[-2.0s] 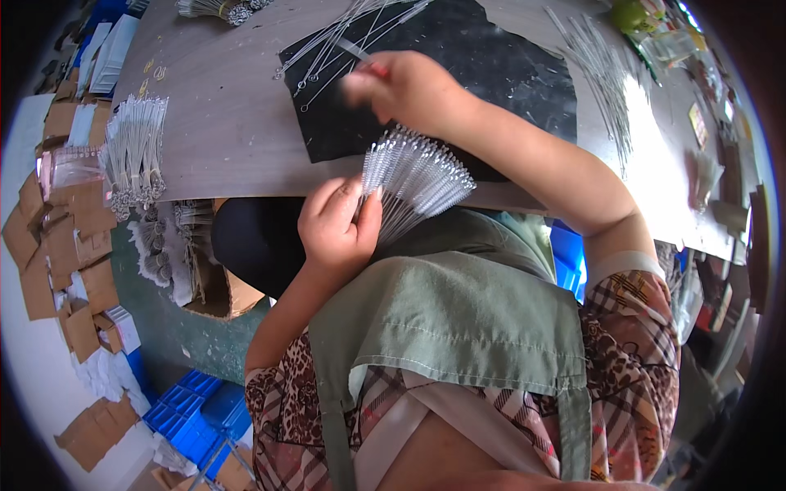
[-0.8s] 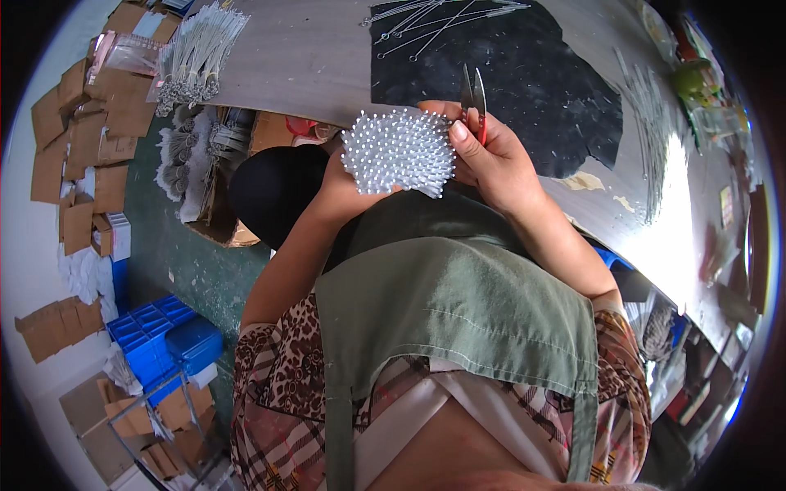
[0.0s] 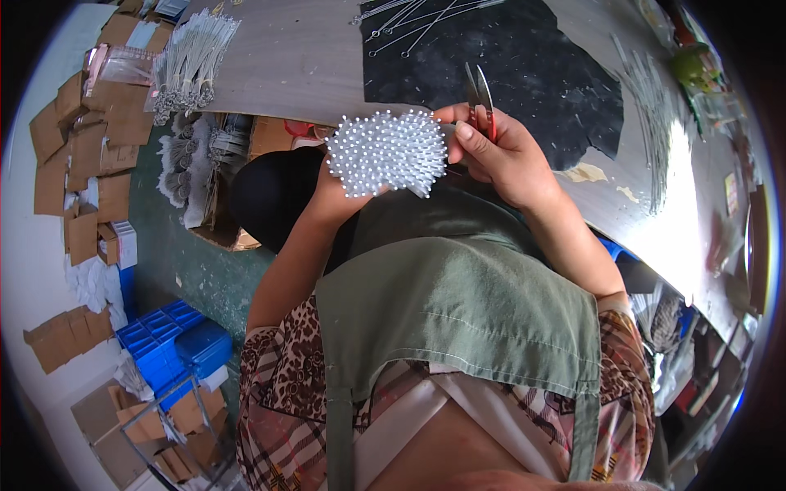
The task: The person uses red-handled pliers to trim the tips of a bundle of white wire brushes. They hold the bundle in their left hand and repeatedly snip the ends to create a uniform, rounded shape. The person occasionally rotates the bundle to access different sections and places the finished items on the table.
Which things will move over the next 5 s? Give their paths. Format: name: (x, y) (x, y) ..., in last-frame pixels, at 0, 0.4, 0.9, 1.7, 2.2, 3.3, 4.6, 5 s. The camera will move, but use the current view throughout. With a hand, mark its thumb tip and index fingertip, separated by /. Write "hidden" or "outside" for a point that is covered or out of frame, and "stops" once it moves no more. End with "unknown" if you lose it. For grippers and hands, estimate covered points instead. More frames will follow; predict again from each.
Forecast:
bundle of white wire brushes: (386, 155) (372, 148) (377, 157) (403, 184) (403, 203) (401, 196) (383, 181) (386, 174)
red-handled snips: (483, 104) (479, 109) (480, 113) (479, 145) (492, 103) (462, 119) (469, 115) (469, 115)
left hand: (400, 166)/(401, 137) (393, 168)/(390, 131) (386, 172)/(385, 137) (396, 182)/(394, 145) (402, 206)/(410, 163) (392, 223)/(400, 174) (363, 179)/(399, 136) (374, 163)/(398, 132)
right hand: (460, 124)/(439, 120) (457, 128)/(437, 126) (456, 132)/(441, 133) (467, 150)/(473, 140) (477, 127)/(474, 122) (462, 139)/(484, 123) (477, 128)/(506, 128) (478, 127)/(507, 129)

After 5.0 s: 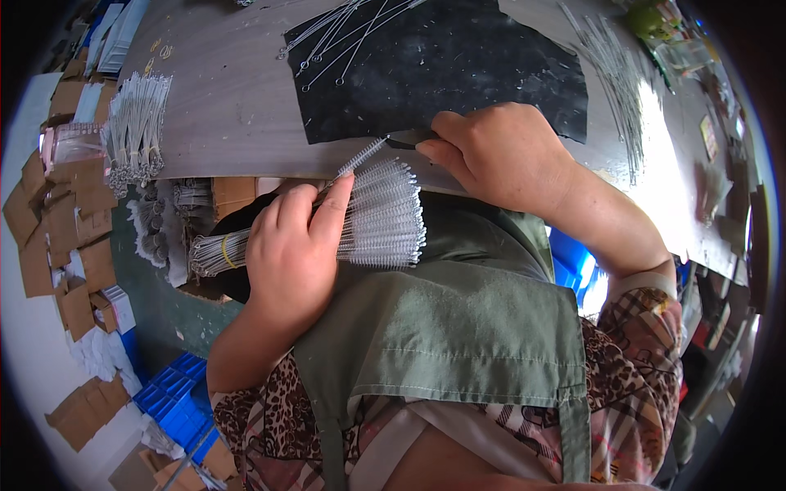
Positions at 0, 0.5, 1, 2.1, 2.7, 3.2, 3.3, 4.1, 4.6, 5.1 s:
bundle of white wire brushes: (344, 226) (372, 203) (363, 186) (361, 187) (216, 103) (385, 31) (402, 30) (354, 36) (412, 52) (418, 61)
red-handled snips: (418, 139) (451, 86) (416, 107) (431, 132) outside hidden hidden hidden hidden hidden
left hand: (329, 216)/(345, 179) (359, 232)/(349, 188) (379, 238)/(371, 182) (377, 250)/(335, 175) (314, 120)/(301, 86) (443, 43)/(422, 6) (463, 47)/(438, 5) (419, 42)/(406, 26) (457, 35)/(443, 13) (501, 27)/outside
right hand: (430, 151)/(462, 143) (423, 129)/(415, 130) (385, 135)/(382, 139) (396, 220)/(401, 108) outside outside outside outside outside outside

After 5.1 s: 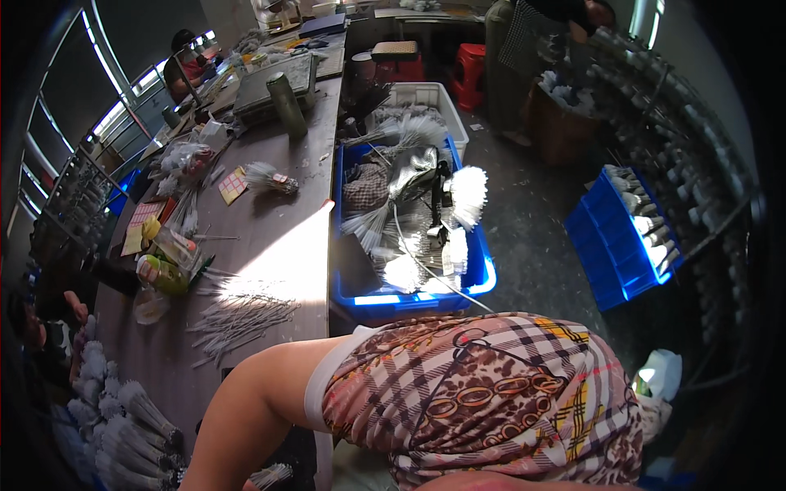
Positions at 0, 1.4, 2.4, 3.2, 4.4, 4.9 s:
bundle of white wire brushes: (260, 479) (253, 489) outside outside outside outside
red-handled snips: hidden outside (294, 485) (306, 480) outside outside
left hand: (226, 438)/(210, 436) (248, 466)/(221, 466) (353, 487)/(335, 490) (352, 487)/(340, 484) (360, 488)/outside (370, 482)/(352, 486)
right hand: outside outside outside (307, 485)/(325, 488) outside outside

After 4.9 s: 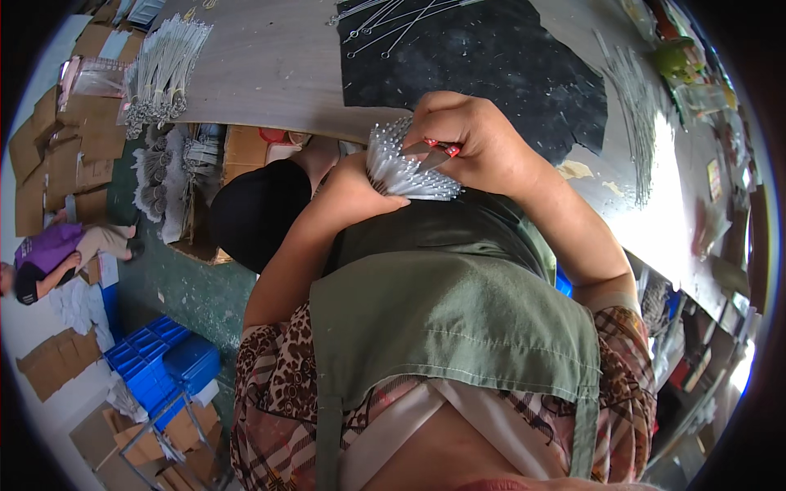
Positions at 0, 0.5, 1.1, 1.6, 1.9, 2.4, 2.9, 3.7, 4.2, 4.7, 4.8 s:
bundle of white wire brushes: (400, 164) (410, 157) (411, 177) (411, 196) (411, 200) (413, 197) (354, 157) (360, 164) (366, 162) (363, 151) (364, 152)
red-handled snips: (437, 151) hidden hidden (470, 168) (468, 173) (468, 170) (464, 126) (449, 213) (453, 204) (456, 186) (472, 179)
left hand: (408, 197)/(402, 164) (406, 201)/(398, 166) (397, 209)/(395, 172) (393, 224)/(402, 184) (382, 227)/(396, 181) (386, 226)/(400, 177) (396, 184)/(397, 149) (354, 162)/(348, 138) (356, 156)/(334, 130) (347, 154)/(332, 129) (345, 154)/(332, 130)

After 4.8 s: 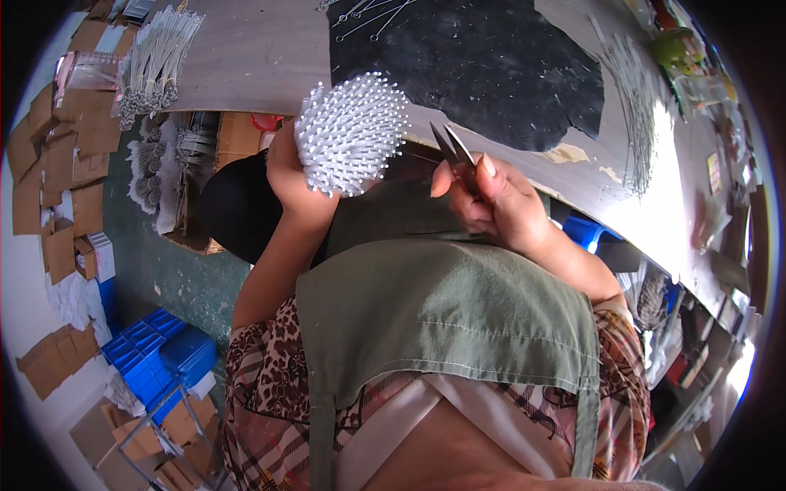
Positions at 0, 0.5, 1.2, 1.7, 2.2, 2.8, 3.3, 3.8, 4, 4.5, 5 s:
bundle of white wire brushes: (350, 134) (351, 136) (353, 157) (360, 165) (357, 163) (354, 163) (341, 143) (342, 144) (340, 143) (339, 156) (352, 179)
red-handled snips: (461, 157) (438, 176) (443, 169) (444, 166) (444, 163) (442, 163) (434, 167) (432, 163) (433, 165) (435, 160) (446, 169)
left hand: (331, 135)/(318, 113) (315, 134)/(316, 109) (338, 148)/(318, 117) (344, 146)/(328, 115) (343, 145)/(321, 114) (340, 146)/(316, 115) (338, 142)/(296, 114) (338, 145)/(297, 115) (332, 145)/(296, 115) (325, 147)/(313, 114) (341, 152)/(330, 123)
right hand: (486, 155)/(435, 193) (466, 153)/(426, 209) (468, 179)/(457, 182) (462, 184)/(465, 182) (464, 176)/(466, 175) (461, 175)/(460, 174) (454, 171)/(439, 195) (452, 170)/(439, 187) (450, 173)/(442, 189) (458, 175)/(450, 176) (464, 182)/(465, 182)

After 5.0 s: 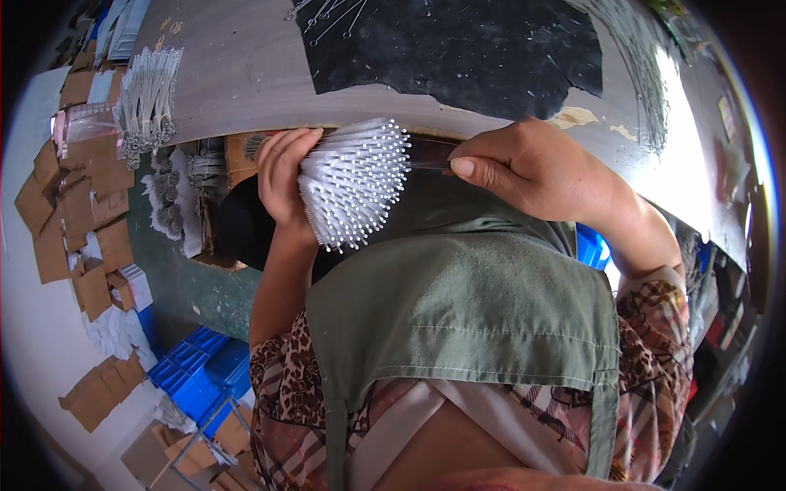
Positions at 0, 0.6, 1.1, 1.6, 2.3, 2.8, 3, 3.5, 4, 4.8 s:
bundle of white wire brushes: (350, 183) (352, 183) (347, 139) (354, 141) (358, 146) (360, 154) (360, 156) (360, 158) (353, 159) (350, 169)
red-handled snips: (440, 157) (437, 155) (438, 133) (433, 145) (437, 148) (438, 151) (438, 153) (436, 155) (436, 147) (431, 150)
left hand: (335, 158)/(317, 132) (331, 156)/(315, 131) (354, 168)/(343, 138) (359, 169)/(347, 141) (353, 162)/(336, 139) (344, 159)/(329, 137) (341, 158)/(327, 137) (342, 159)/(327, 138) (336, 156)/(318, 131) (337, 156)/(315, 128)
right hand: (458, 169)/(464, 167) (456, 166)/(464, 165) (463, 139)/(475, 139) (457, 144)/(469, 141) (468, 148)/(470, 135) (464, 153)/(478, 141) (464, 155)/(480, 142) (460, 157)/(485, 145) (461, 150)/(478, 143) (448, 158)/(459, 161)

